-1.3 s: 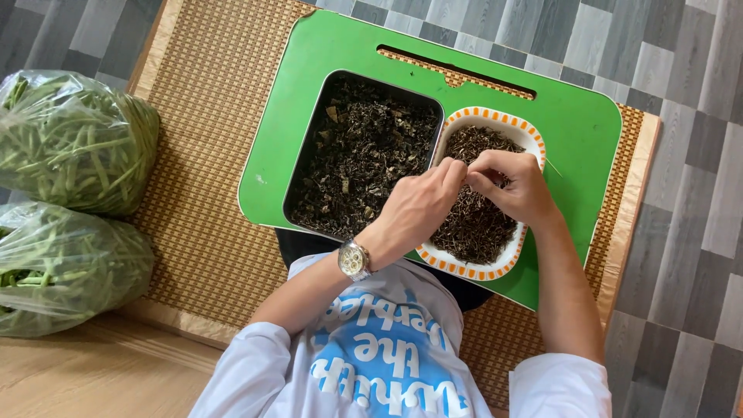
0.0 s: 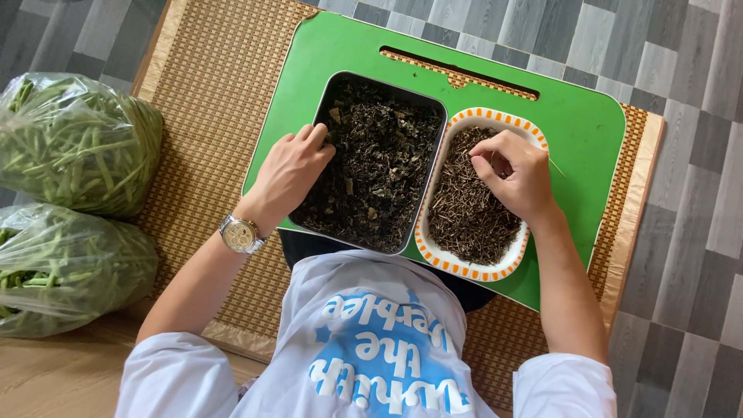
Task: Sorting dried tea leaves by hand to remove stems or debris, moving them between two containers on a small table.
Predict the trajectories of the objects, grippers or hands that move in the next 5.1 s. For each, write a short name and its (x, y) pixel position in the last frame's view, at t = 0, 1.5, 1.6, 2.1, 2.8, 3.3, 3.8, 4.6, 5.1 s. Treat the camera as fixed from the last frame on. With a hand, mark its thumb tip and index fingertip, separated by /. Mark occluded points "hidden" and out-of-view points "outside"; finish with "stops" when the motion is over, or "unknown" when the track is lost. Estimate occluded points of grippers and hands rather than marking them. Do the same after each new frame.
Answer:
left hand: (318, 158)/(324, 159) (411, 181)/(425, 179) (416, 184)/(432, 178) (420, 184)/(444, 178) (448, 186)/(446, 181) (443, 190)/(442, 189) (407, 169)/(408, 163) (437, 185)/(437, 184) (404, 175)/(410, 173)
right hand: (474, 154)/(475, 154) (449, 177)/(451, 172) (448, 179)/(449, 175) (448, 181)/(447, 177) (447, 181)/(451, 181) (446, 184)/(449, 185) (456, 173)/(456, 174) (448, 182)/(448, 181) (459, 175)/(459, 177)

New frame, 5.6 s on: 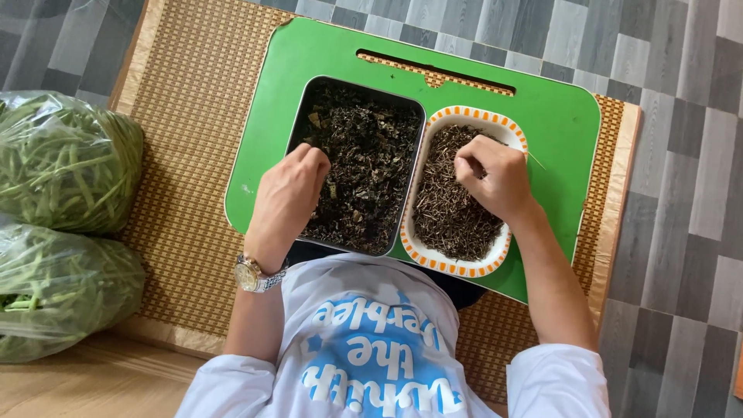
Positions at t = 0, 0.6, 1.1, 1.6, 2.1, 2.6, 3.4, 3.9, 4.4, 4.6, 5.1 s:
left hand: (327, 164)/(323, 169) (334, 191)/(340, 166) (322, 176)/(323, 158) (312, 175)/(318, 177) (318, 179)/(326, 184) (332, 182)/(330, 183) (386, 170)/(386, 172) (431, 170)/(435, 169) (342, 192)/(338, 174) (330, 230)/(323, 188) (336, 205)/(335, 193)
right hand: (455, 155)/(458, 167) (449, 153)/(462, 170) (452, 151)/(461, 167) (451, 152)/(459, 165) (451, 152)/(459, 167) (451, 152)/(460, 165) (440, 172)/(446, 171) (442, 170)/(445, 176) (451, 159)/(460, 163) stops

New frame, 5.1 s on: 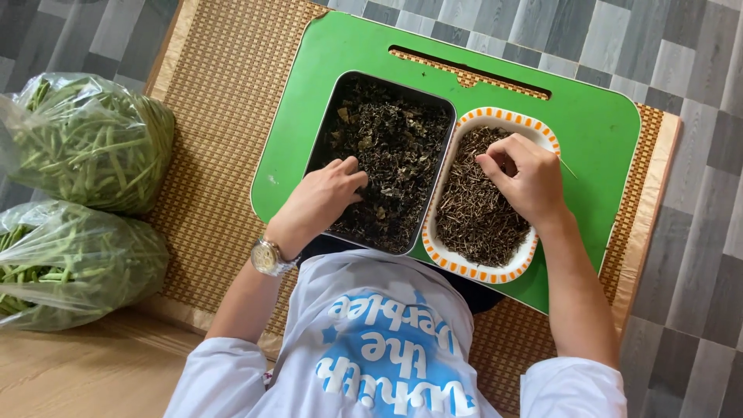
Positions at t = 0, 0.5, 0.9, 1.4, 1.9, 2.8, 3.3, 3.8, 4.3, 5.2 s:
dried tea leaf with stem: hidden hidden hidden hidden (450, 190) (479, 151) (474, 153) hidden hidden hidden
left hand: (358, 198)/(358, 186) (389, 143)/(385, 141) (348, 177)/(341, 167) (358, 170)/(347, 169) (446, 189)/(438, 185) (374, 173)/(378, 172) (375, 192)/(369, 188) (378, 171)/(373, 172) (408, 160)/(406, 155) (416, 158)/(414, 151)
right hand: (480, 153)/(491, 160) (481, 153)/(491, 160) (481, 152)/(489, 159) (481, 152)/(490, 159) (457, 184)/(462, 185) (484, 155)/(482, 147) (481, 154)/(480, 153) (479, 154)/(479, 156) (474, 162)/(476, 158) (472, 161)/(474, 159)

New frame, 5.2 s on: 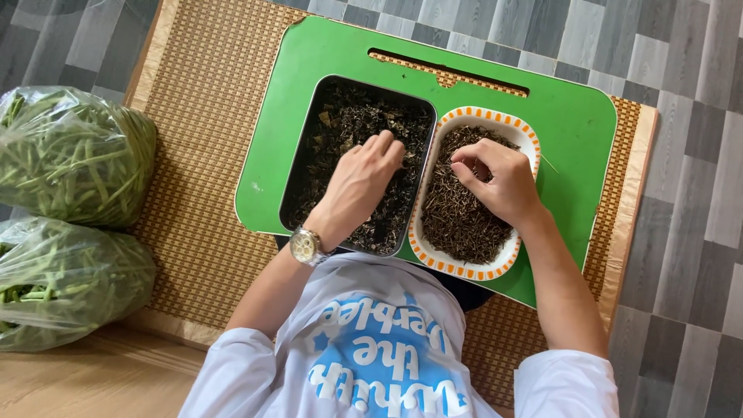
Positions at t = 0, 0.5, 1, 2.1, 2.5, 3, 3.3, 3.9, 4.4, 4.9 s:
left hand: (399, 160)/(396, 153) (348, 232)/(356, 189) (344, 198)/(362, 184) (326, 180)/(317, 175) (324, 220)/(331, 198) (322, 211)/(357, 198) (324, 185)/(361, 179) (366, 148)/(360, 128) (375, 177)/(366, 168) (385, 183)/(380, 175)

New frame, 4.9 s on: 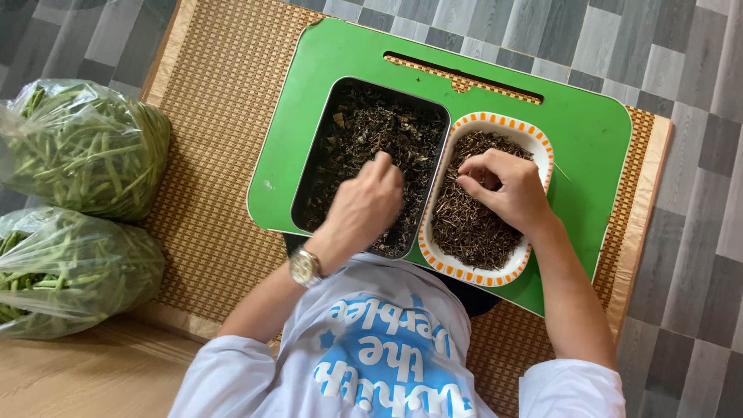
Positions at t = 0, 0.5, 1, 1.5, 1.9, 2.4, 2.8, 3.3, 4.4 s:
left hand: (394, 187)/(389, 179) (437, 189)/(442, 179) (371, 141)/(379, 137) (370, 141)/(372, 137) (372, 140)/(365, 137) (375, 154)/(372, 151) (387, 174)/(388, 166) (441, 187)/(447, 186) (387, 169)/(384, 155)
right hand: (459, 177)/(462, 172) (454, 186)/(456, 188) (465, 171)/(463, 168) (465, 169)/(465, 169) (465, 168)/(466, 175) (463, 171)/(466, 175) (461, 174)/(465, 176) (455, 183)/(454, 184) (464, 170)/(469, 168)

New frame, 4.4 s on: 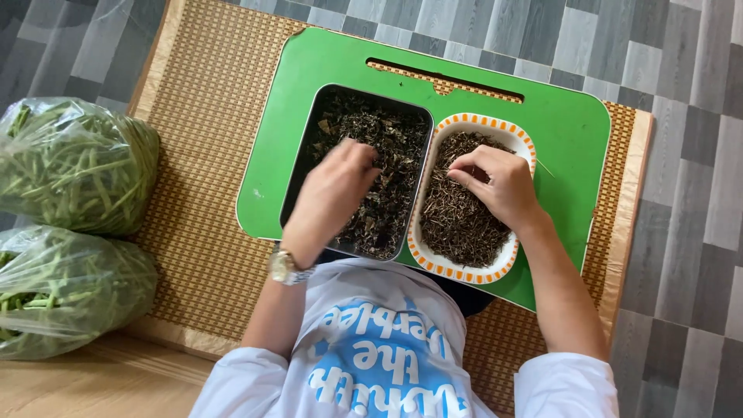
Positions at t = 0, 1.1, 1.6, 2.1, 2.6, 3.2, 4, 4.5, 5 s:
dried tea leaf with stem: hidden hidden hidden hidden hidden (428, 192) (445, 185) stops
left hand: (375, 172)/(371, 157) (362, 166)/(354, 162) (362, 172)/(357, 171) (357, 169)/(353, 171) (366, 166)/(362, 165) (422, 194)/(421, 190) (437, 193)/(442, 190) (439, 191)/(441, 184) (436, 194)/(435, 193)
right hand: (451, 170)/(456, 167) (451, 170)/(454, 171) (451, 170)/(454, 172) (451, 171)/(453, 172) (450, 171)/(453, 173) (436, 192)/(436, 187) (439, 189)/(441, 189) (443, 187)/(444, 188) (447, 186)/(449, 190)

